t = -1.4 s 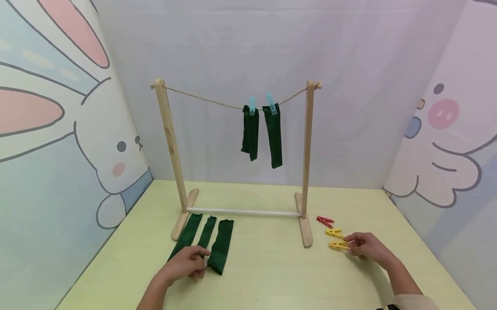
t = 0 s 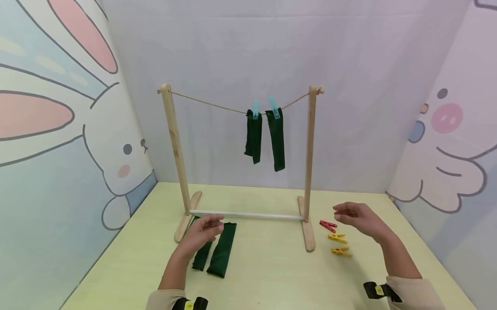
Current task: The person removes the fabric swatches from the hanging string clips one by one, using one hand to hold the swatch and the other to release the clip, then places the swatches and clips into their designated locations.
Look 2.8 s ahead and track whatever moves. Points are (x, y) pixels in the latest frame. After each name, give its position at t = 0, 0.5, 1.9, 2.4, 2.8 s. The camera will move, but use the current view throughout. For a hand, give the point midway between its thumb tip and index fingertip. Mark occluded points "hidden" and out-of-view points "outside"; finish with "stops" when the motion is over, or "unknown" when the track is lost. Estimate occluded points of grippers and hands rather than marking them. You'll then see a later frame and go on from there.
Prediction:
left hand: (222, 226) (222, 209) (232, 178) (241, 165) (244, 158)
right hand: (338, 217) (328, 186) (297, 134) (292, 109) (284, 103)

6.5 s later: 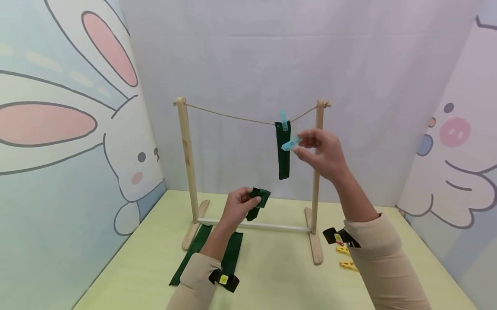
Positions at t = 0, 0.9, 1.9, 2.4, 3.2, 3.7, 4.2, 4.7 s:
green fabric swatch: (259, 201) (256, 218) (254, 249) (254, 255) (254, 258) stops
light blue clothespin: (291, 145) (315, 199) (339, 233) (352, 242) (371, 246) (370, 247) stops
left hand: (259, 198) (255, 217) (248, 253) (247, 267) (246, 277) (247, 274) (254, 260) (256, 235)
right hand: (299, 143) (318, 197) (346, 233) (362, 244) (382, 251) (382, 256) (385, 245) (374, 225)

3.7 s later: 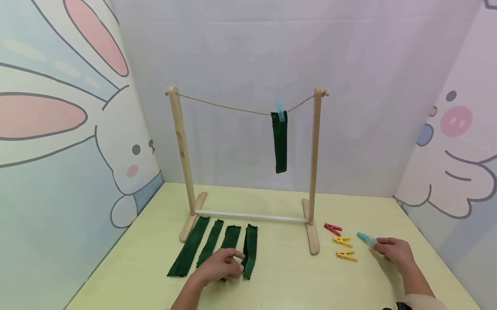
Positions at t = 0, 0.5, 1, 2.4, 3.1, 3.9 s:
left hand: (243, 267) (250, 253) (252, 229) (270, 177) (277, 165) (282, 163)
right hand: (379, 247) (382, 237) (372, 217) (333, 159) (316, 127) (300, 101)

